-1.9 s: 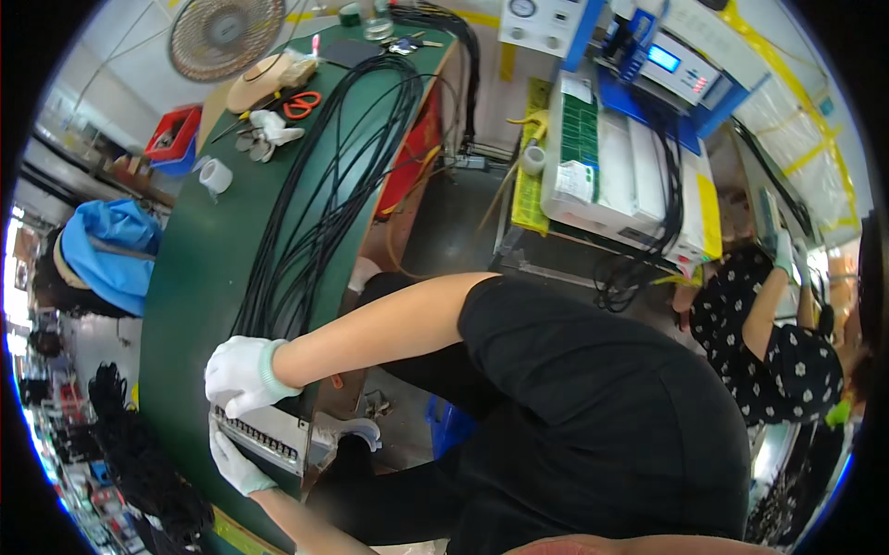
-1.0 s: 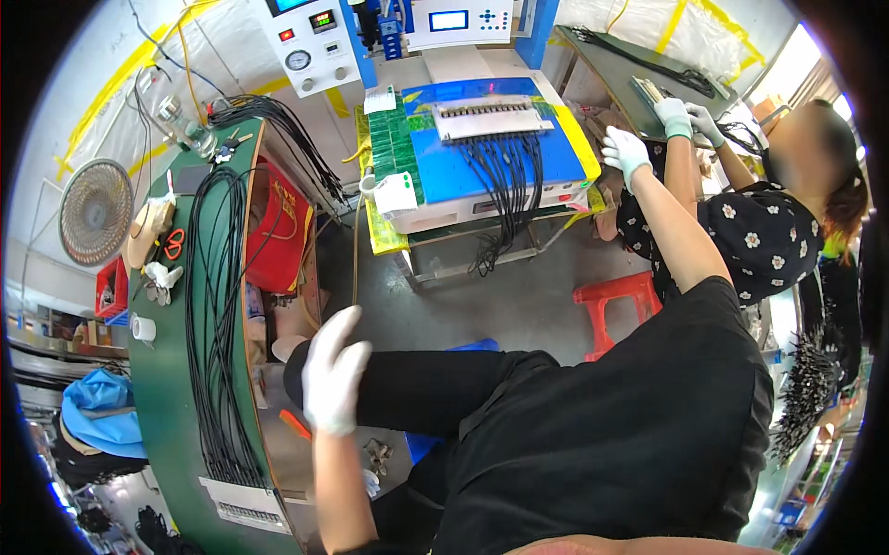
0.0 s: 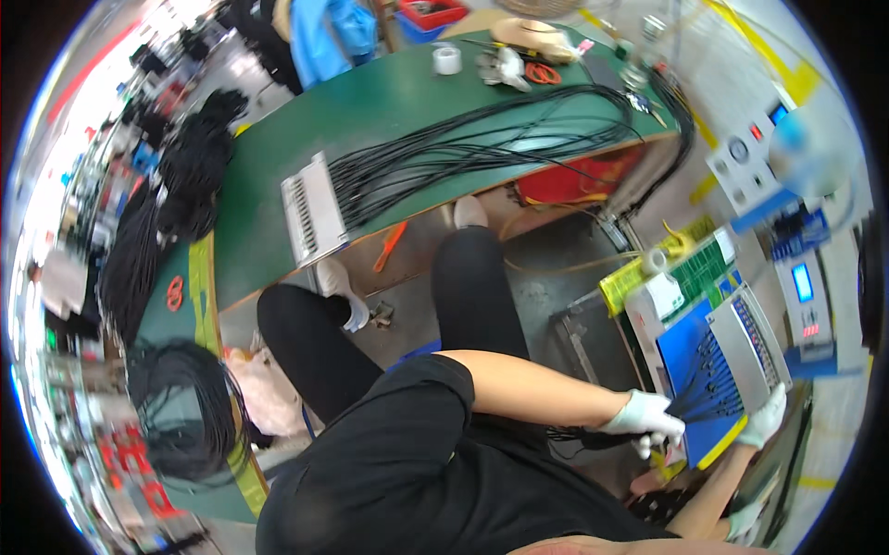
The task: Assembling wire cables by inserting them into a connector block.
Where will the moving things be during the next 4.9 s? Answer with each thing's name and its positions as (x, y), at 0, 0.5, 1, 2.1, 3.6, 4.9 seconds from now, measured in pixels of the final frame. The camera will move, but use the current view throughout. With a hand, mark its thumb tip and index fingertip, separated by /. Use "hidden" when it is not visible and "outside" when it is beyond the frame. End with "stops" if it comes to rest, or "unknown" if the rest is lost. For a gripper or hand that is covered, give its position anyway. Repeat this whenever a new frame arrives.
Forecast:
hinged metal cable fixture: (314, 210) (314, 210) (314, 210) (314, 210) (357, 205) (734, 363)
hinged metal cable fixture: (750, 347) (301, 166) (247, 240) stops
bundle of black cables: (479, 142) (479, 142) (479, 142) (464, 143) (477, 211) (674, 392)
bundle of black cables: (639, 430) (320, 341) (293, 360) (311, 379) stops
left hand: (680, 436)/(671, 447) (309, 304)/(342, 301) (260, 322)/(277, 315) (457, 191)/(478, 183) (482, 203)/(512, 212) (659, 406)/(680, 391)
right hand: (782, 385)/(776, 376) (362, 130)/(354, 119) (274, 197)/(287, 186) (418, 141)/(407, 123) (363, 162)/(384, 145) (751, 391)/(740, 395)

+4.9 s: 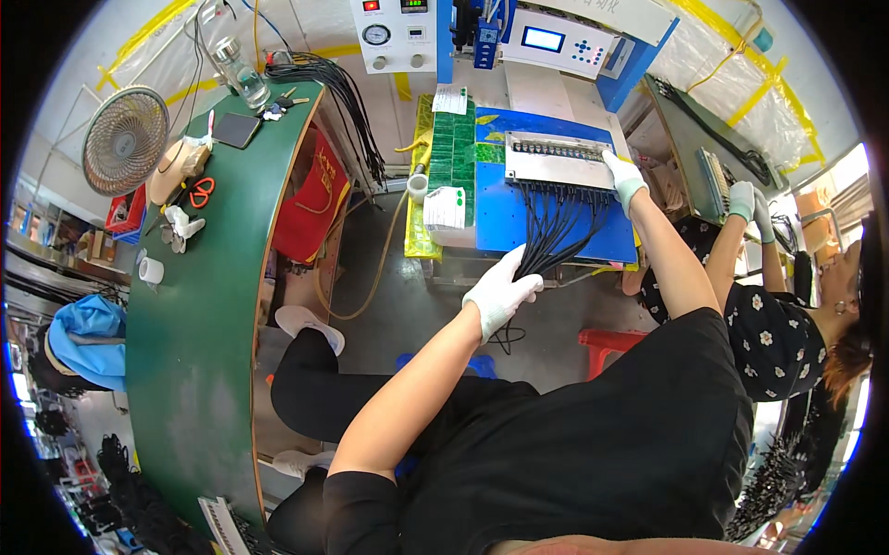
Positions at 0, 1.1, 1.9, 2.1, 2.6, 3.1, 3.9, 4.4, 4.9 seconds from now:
hinged metal cable fixture: (558, 161) (557, 171) (546, 129) (546, 129) hidden hidden hidden hidden hidden
hinged metal cable fixture: (222, 527) (222, 527) (222, 527) (222, 527) (222, 527) (231, 528) (195, 444) (222, 449) (219, 457)
bundle of black cables: (539, 253) (533, 266) (535, 234) (512, 231) hidden hidden hidden hidden hidden
bundle of black cables: (368, 541) (368, 541) (368, 541) (368, 541) (368, 541) (329, 522) (303, 426) (328, 445) (288, 457)
left hand: (540, 282)/(542, 246) (532, 296)/(531, 264) (535, 255)/(514, 215) (505, 271)/(469, 222) outside (292, 525)/(284, 523) (262, 424)/(263, 411) (269, 435)/(268, 419) (237, 437)/(241, 417)
right hand: (602, 151)/(599, 162) (597, 167)/(607, 175) (653, 199)/(659, 165) (564, 155)/(555, 133) (262, 365)/(255, 367) (221, 487)/(227, 475) (159, 386)/(169, 376) (267, 548)/(262, 547) (194, 375)/(192, 375)

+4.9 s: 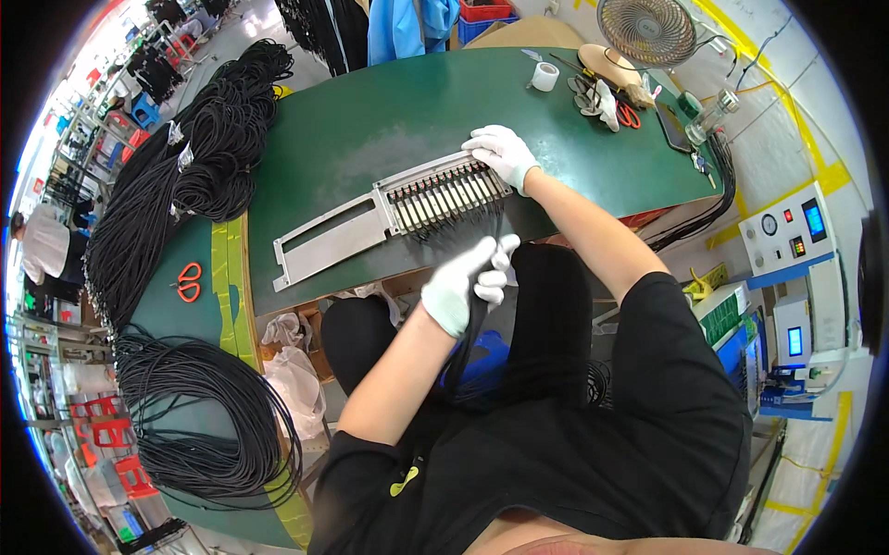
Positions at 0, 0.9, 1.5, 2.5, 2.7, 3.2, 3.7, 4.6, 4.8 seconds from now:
hinged metal cable fixture: (410, 208) (410, 208) (410, 208) (410, 208) (410, 208) (382, 245) (391, 253) stops
bundle of black cables: (472, 298) (485, 297) (349, 342) (398, 125) (382, 119) (376, 128) stops
left hand: (486, 239)/(513, 240) (506, 290)/(526, 292) (246, 265)/(268, 237) (319, 122)/(337, 123) (352, 139)/(355, 146) (337, 283)/(329, 284) (222, 407)/(217, 408) (207, 425)/(219, 419) (208, 425)/(218, 419)
right hand: (474, 153)/(467, 149) (470, 155)/(465, 150) (390, 409)/(337, 350) (462, 95)/(455, 82) (449, 141)/(439, 109) (436, 231)/(410, 205) (431, 182)/(413, 166) (434, 171)/(421, 166) unknown

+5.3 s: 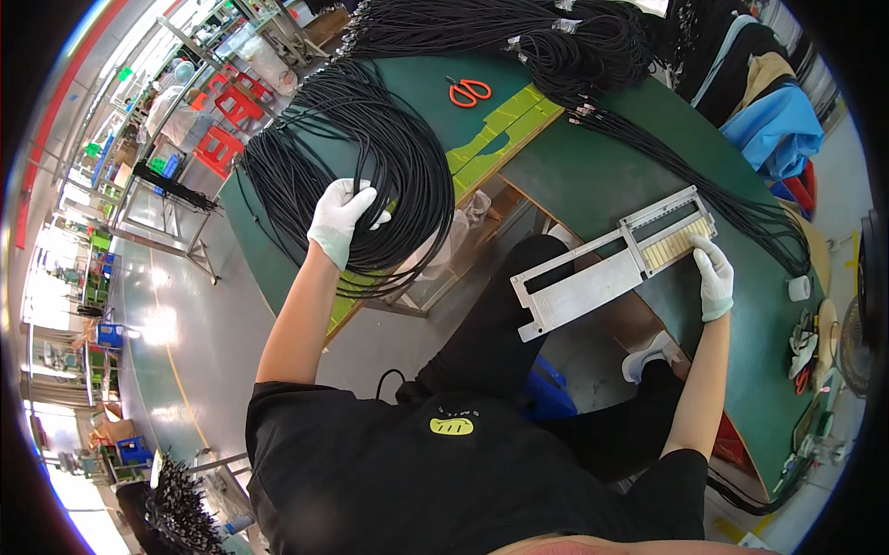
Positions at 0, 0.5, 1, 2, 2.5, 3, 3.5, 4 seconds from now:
bundle of black cables: (356, 197) (356, 195) (346, 186) (476, 274) (467, 335) (517, 275) (557, 264) (733, 336)
left hand: (370, 190)/(368, 187) (376, 194)/(369, 188) (361, 187)/(350, 177) (501, 343)/(488, 312) (492, 289)/(503, 226) (401, 170)/(422, 151) (321, 118)/(351, 98) (665, 261)/(684, 240)
right hand: (698, 252)/(693, 240) (698, 253)/(693, 241) (699, 252)/(693, 240) (520, 282)/(491, 283) (649, 323)/(594, 332) (776, 355)/(758, 304) (760, 341)/(758, 316) (824, 411)/(835, 408)

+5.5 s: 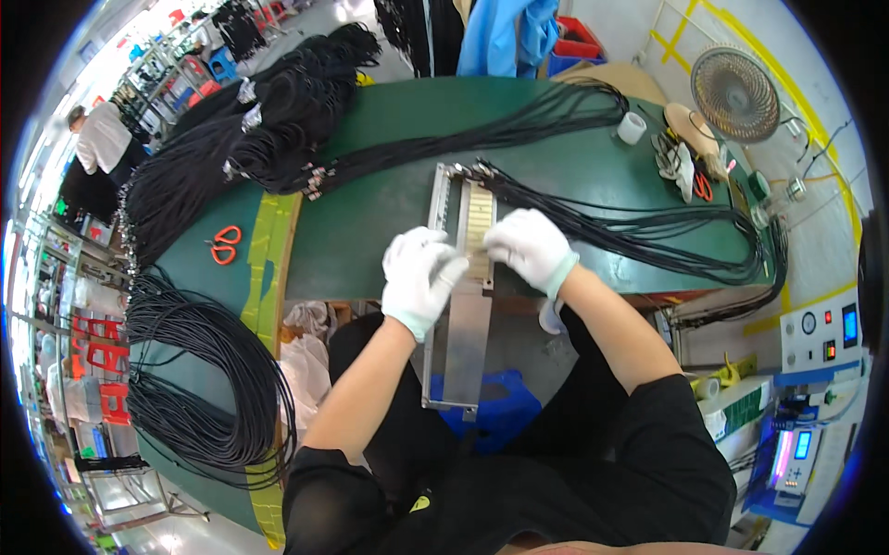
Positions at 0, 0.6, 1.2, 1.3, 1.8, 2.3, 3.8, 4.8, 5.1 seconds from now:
single black cable: (507, 250) (490, 257) (493, 265) (492, 266) (480, 271) stops
single black cable: hidden hidden hidden hidden (511, 231) (493, 243) (487, 263) stops
left hand: (460, 265)/(450, 260) (430, 272)/(425, 269) (418, 260)/(419, 251) (420, 260)/(420, 250) (481, 289)/(482, 267) (460, 261)/(458, 253) (453, 267)/(456, 250) (455, 256)/(447, 259) (434, 245)/(425, 243)
right hand: (492, 255)/(492, 247) (506, 265)/(503, 256) (510, 263)/(514, 262) (509, 262)/(513, 262) (513, 231)/(515, 219) (487, 241)/(491, 235) (494, 264)/(499, 261) (495, 262)/(503, 251) (501, 258)/(506, 252)

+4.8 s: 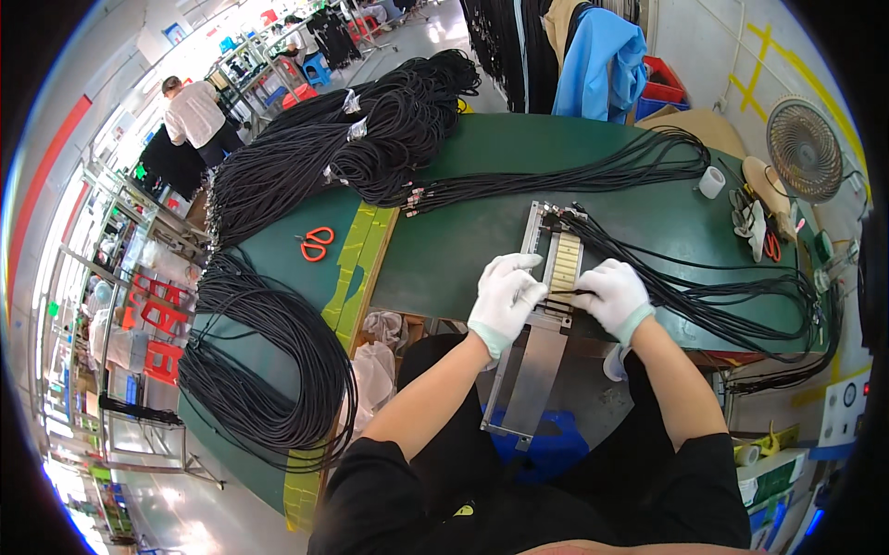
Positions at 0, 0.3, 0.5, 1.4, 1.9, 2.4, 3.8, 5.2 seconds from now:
single black cable: hidden hidden hidden hidden (599, 244) (560, 280) (568, 282) (584, 290)
left hand: (540, 290)/(531, 291) (521, 276)/(513, 273) (507, 266)/(506, 259) (557, 315)/(558, 283) (561, 308)/(554, 275) (558, 287)/(550, 283) (512, 271)/(515, 264) (542, 304)/(547, 294)
right hand: (574, 300)/(583, 291) (581, 297)/(586, 292) (582, 290)/(586, 287) (577, 292)/(579, 283) (603, 251)/(608, 248) (571, 292)/(575, 278) (581, 283)/(587, 284) (605, 243)/(608, 239)

